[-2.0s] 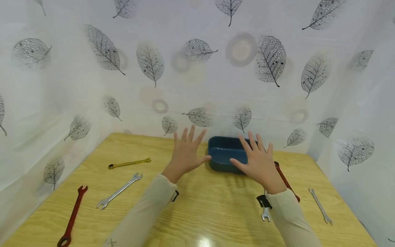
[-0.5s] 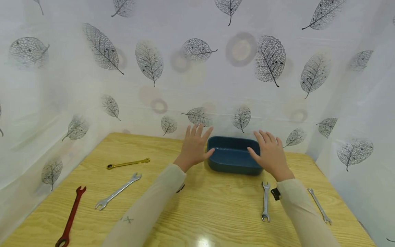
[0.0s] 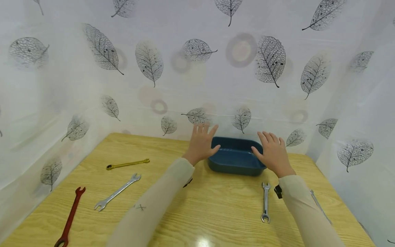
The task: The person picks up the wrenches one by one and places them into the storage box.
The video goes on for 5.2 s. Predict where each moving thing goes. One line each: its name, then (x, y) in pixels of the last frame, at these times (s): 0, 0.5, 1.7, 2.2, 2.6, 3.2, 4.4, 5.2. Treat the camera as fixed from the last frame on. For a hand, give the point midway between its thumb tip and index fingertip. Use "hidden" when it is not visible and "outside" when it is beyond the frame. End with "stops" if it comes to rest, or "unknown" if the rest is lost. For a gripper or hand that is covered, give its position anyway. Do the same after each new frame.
left hand: (219, 135) (217, 135) (211, 142) (210, 145) (209, 146) stops
right hand: (255, 141) (256, 142) (263, 149) (263, 151) (263, 153) (265, 156) stops

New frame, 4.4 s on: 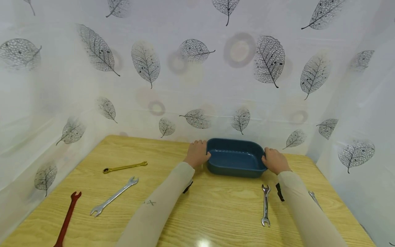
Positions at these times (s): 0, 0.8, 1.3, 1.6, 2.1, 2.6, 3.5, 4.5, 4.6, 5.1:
dark blue storage box: (235, 158) (235, 158) (233, 159) (230, 160) (228, 161) (224, 163) (219, 168) (215, 175) (214, 176) (212, 180)
left hand: (207, 149) (206, 150) (203, 152) (200, 152) (197, 153) (193, 154) (187, 158) (182, 166) (181, 166) (178, 171)
right hand: (265, 157) (264, 158) (263, 159) (261, 160) (257, 161) (255, 163) (251, 167) (248, 174) (248, 175) (246, 179)

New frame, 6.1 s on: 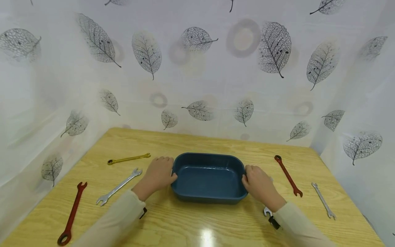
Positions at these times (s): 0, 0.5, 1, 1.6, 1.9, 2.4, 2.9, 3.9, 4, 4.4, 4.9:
left hand: (173, 169) (171, 172) (171, 172) (176, 159) (180, 155) stops
right hand: (245, 177) (245, 180) (244, 182) (244, 181) (244, 179) (254, 173) (275, 168) (316, 177) (318, 178) (323, 181) (322, 187)

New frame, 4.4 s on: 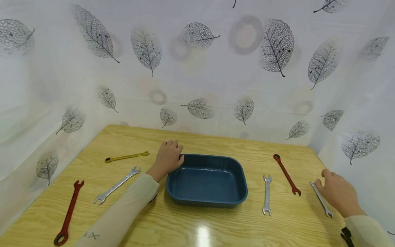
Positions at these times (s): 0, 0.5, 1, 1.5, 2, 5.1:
right hand: (321, 180) (320, 186) (319, 191) (318, 196) (318, 195) (318, 199)

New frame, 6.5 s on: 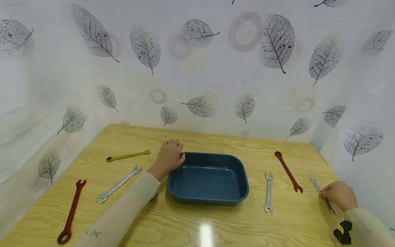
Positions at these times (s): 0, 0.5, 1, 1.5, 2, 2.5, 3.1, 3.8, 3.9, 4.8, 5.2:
small silver wrench: (323, 196) (324, 196) (324, 196) (324, 193) (323, 184) (318, 171) (304, 160) (276, 150) (272, 149) (235, 150) (227, 153)
right hand: (320, 197) (324, 200) (324, 200) (326, 197) (327, 188) (323, 176) (309, 165) (281, 154) (276, 153) (240, 154) (231, 156)

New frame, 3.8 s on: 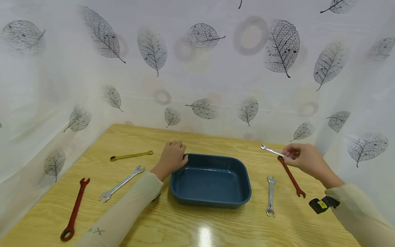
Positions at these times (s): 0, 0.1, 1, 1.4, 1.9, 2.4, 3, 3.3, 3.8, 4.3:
small silver wrench: (279, 154) (275, 153) (238, 153) (230, 156) (222, 157) (213, 157) (206, 161) (204, 163) (203, 165) (203, 168)
right hand: (284, 158) (279, 157) (243, 157) (234, 158) (225, 160) (216, 160) (208, 163) (206, 164) (205, 167) (205, 169)

